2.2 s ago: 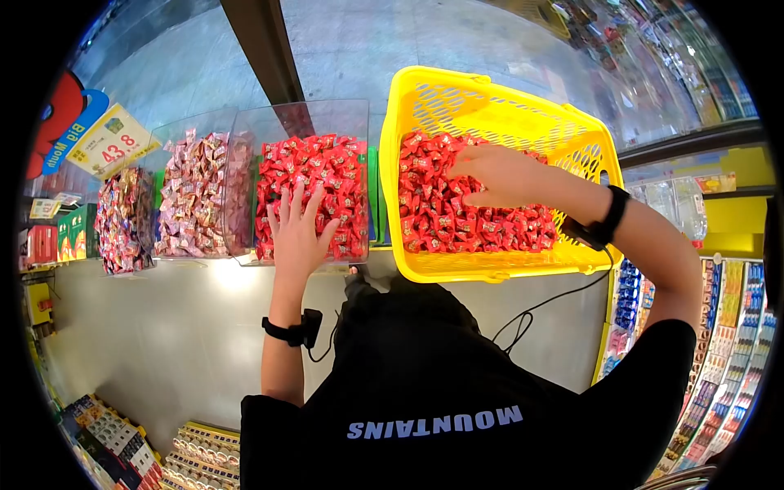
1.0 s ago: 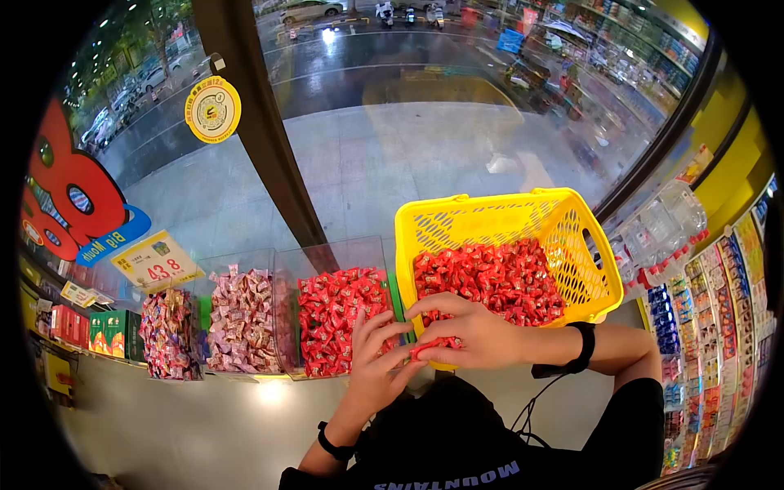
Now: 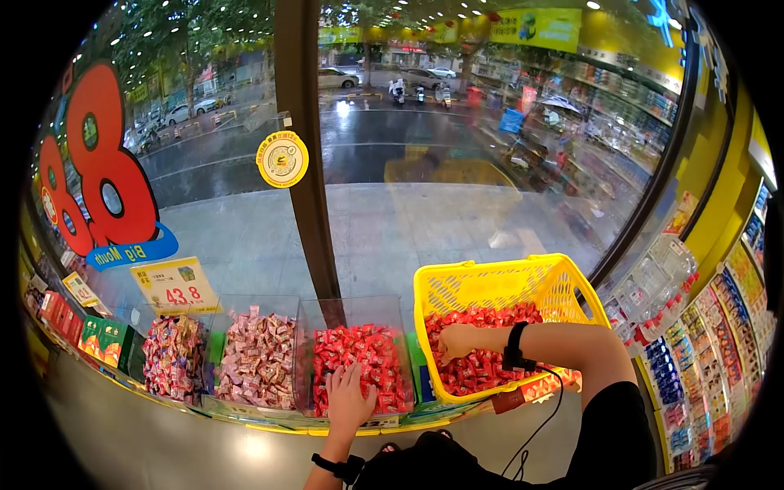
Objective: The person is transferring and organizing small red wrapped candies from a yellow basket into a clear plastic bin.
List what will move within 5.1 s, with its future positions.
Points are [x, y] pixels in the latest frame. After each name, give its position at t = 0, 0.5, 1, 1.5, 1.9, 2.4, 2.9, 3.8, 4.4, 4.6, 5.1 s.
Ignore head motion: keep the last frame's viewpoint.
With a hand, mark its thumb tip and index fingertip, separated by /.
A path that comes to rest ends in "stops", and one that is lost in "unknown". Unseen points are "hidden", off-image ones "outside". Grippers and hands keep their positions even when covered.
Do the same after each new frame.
red wrapped candy: hidden [439, 341] [423, 396] hidden hidden hidden hidden hidden hidden hidden hidden
red wrapped candy: hidden hidden hidden hidden hidden [453, 346] [414, 383] [420, 375] hidden hidden hidden
left hand: [372, 387]/[358, 366] [384, 379]/[374, 351] [419, 406]/[418, 393] [380, 391]/[370, 391] [377, 381]/[370, 379] [378, 381]/[372, 374] [422, 390]/[415, 371] [418, 384]/[412, 372] [379, 381]/[371, 380] [377, 380]/[371, 377] [378, 378]/[373, 370]
right hand: [440, 363]/[450, 356] [445, 352]/[454, 347] [433, 401]/[434, 392] [471, 355]/[470, 350] [458, 378]/[447, 362] [461, 358]/[458, 349] [431, 377]/[413, 365] [430, 385]/[423, 370] [461, 364]/[451, 350] [454, 381]/[442, 365] [453, 360]/[450, 352]

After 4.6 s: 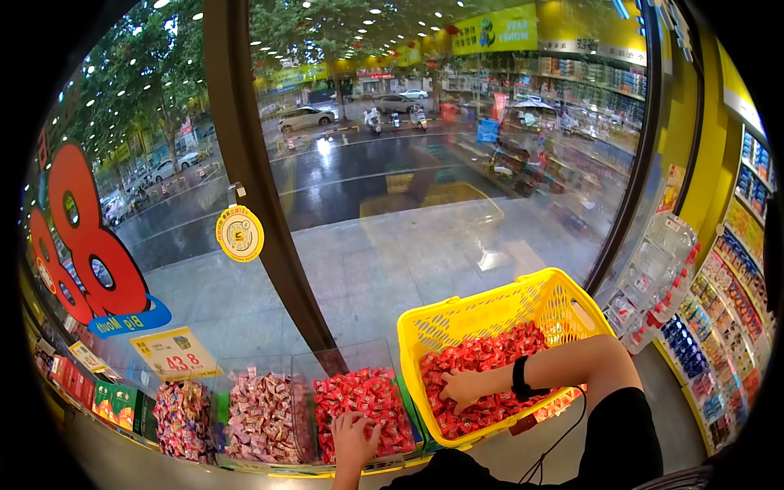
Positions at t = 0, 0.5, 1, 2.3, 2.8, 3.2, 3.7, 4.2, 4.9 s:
red wrapped candy: hidden hidden [431, 411] [408, 417] [366, 425] hidden hidden hidden hidden
red wrapped candy: hidden hidden hidden hidden hidden hidden hidden [426, 398] [373, 418]
left hand: [378, 427]/[372, 425] [377, 426]/[371, 419] [437, 422]/[423, 406] [419, 426]/[408, 408] [379, 420]/[371, 416] [376, 430]/[366, 427] [375, 430]/[365, 427] [387, 431]/[373, 414] [376, 425]/[366, 419]
right hand: [458, 416]/[445, 401] [451, 399]/[448, 391] [437, 417]/[448, 399] [412, 430]/[418, 412] [449, 389]/[447, 376] [453, 400]/[444, 386] [448, 399]/[451, 388] [435, 406]/[437, 394] [477, 421]/[474, 413]

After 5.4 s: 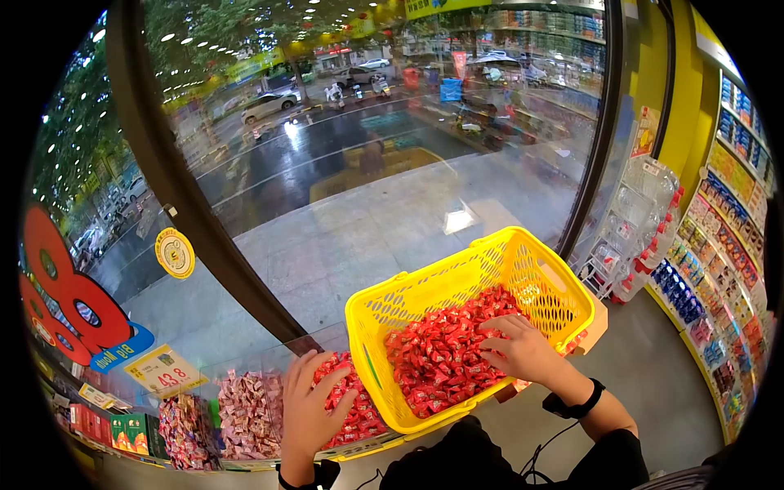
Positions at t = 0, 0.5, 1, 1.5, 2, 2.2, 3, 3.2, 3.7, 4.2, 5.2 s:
red wrapped candy: hidden hidden hidden [518, 315] [494, 330] [470, 343] [331, 399] hidden hidden hidden hidden
red wrapped candy: hidden hidden hidden hidden hidden hidden hidden hidden hidden [393, 354] [378, 433]
left hand: [351, 395]/[345, 374] [509, 317]/[508, 296] [491, 359]/[491, 337] [507, 327]/[510, 319] [490, 336]/[482, 332] [466, 354]/[457, 350] [334, 399]/[323, 392] [349, 417]/[337, 408] [348, 415]/[333, 407] [344, 415]/[333, 405] [378, 436]/[371, 428]
right hand: [485, 356]/[486, 347] [528, 317]/[531, 310] [527, 325]/[530, 318] [526, 321]/[530, 309] [493, 345]/[495, 330] [470, 357]/[472, 345] [444, 382]/[444, 374] [450, 358]/[448, 348] [437, 387]/[428, 373] [412, 377]/[411, 369] [385, 439]/[380, 425]

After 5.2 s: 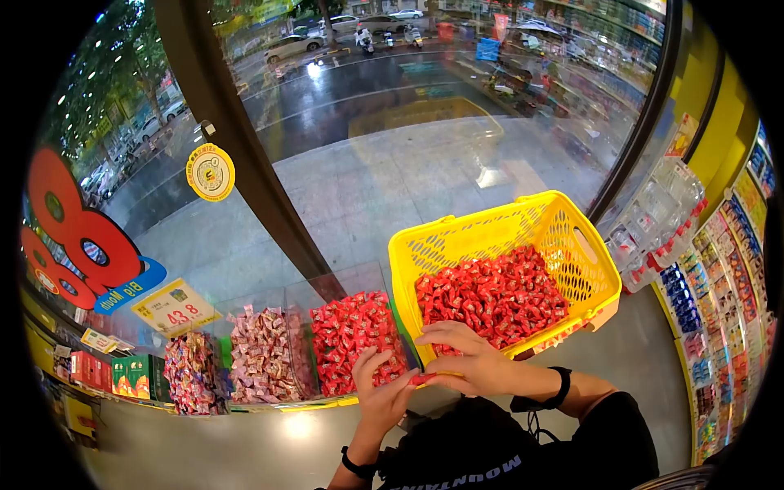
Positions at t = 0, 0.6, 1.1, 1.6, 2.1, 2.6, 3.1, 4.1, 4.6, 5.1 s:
red wrapped candy: [419, 380] [361, 370] hidden hidden hidden hidden hidden hidden hidden hidden
red wrapped candy: hidden hidden hidden hidden hidden [552, 276] [570, 292] [368, 360] hidden hidden
left hand: [414, 382]/[409, 373] [369, 368]/[362, 360] [503, 269]/[516, 239] [527, 301]/[526, 283] [517, 307]/[520, 299] [556, 282]/[555, 280] [570, 300]/[566, 285] [375, 356]/[365, 353] [400, 364]/[384, 328] [399, 357]/[378, 326]
right hand: [430, 386]/[427, 371] [474, 354]/[469, 344] [557, 291]/[559, 279] [574, 283]/[576, 273] [572, 285]/[575, 275] [572, 285]/[577, 265] [570, 293]/[571, 284] [506, 324]/[509, 315] [497, 322]/[499, 318] [496, 324]/[498, 319]

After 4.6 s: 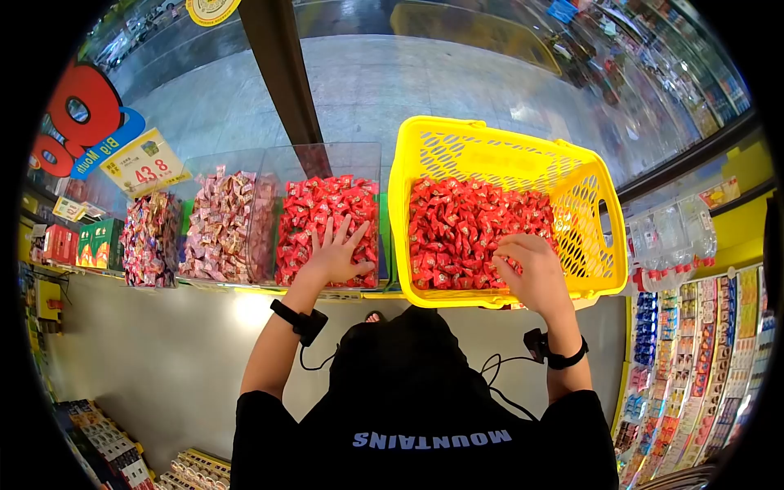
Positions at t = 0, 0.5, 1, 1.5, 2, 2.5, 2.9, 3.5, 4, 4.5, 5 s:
red wrapped candy: hidden hidden hidden hidden [447, 188] [410, 277] [333, 250] hidden hidden hidden hidden
red wrapped candy: hidden hidden hidden hidden hidden hidden hidden hidden [434, 243] [357, 239] hidden
left hand: [369, 269]/[363, 223] [370, 261]/[357, 219] [347, 255]/[334, 227] [343, 254]/[330, 230] [344, 250]/[333, 224] [404, 285]/[400, 266] [338, 250]/[330, 244] [339, 252]/[333, 242] [390, 267]/[383, 236] [372, 250]/[361, 236] [342, 257]/[329, 237]
right hand: [498, 259]/[502, 255] [495, 261]/[500, 256] [506, 248]/[508, 234] [465, 208]/[454, 203] [453, 211]/[456, 206] [427, 286]/[422, 269] [455, 232]/[454, 214] [452, 237]/[451, 229] [447, 251]/[441, 240] [470, 285]/[468, 263] [526, 266]/[531, 252]

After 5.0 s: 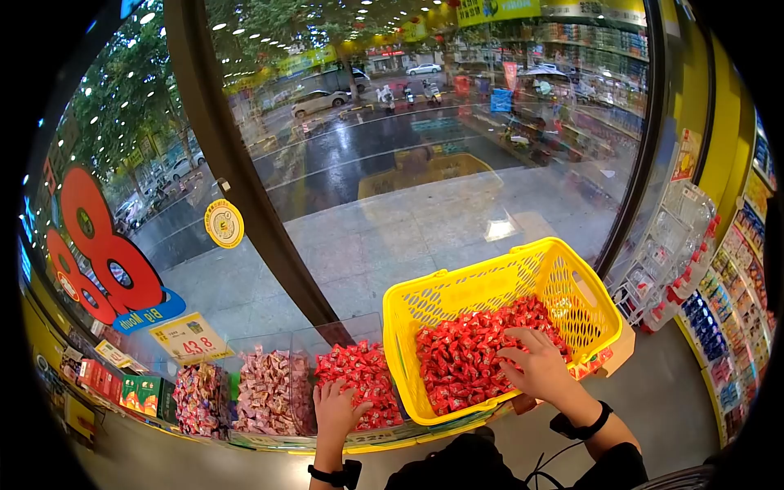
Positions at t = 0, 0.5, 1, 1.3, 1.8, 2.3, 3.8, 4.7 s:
red wrapped candy: hidden hidden hidden hidden hidden [553, 334] [482, 371] [375, 404]
left hand: [370, 405]/[356, 392] [449, 361]/[453, 326] [528, 331]/[529, 310] [507, 377]/[507, 356] [510, 368]/[502, 355] [552, 345]/[539, 336] [469, 391]/[469, 377] [382, 403]/[372, 399]
right hand: [505, 365]/[503, 354] [541, 348]/[542, 339] [558, 334]/[558, 322] [560, 336]/[560, 327] [559, 337]/[559, 328] [555, 345]/[554, 323] [492, 376]/[489, 365] [513, 375]/[507, 365]

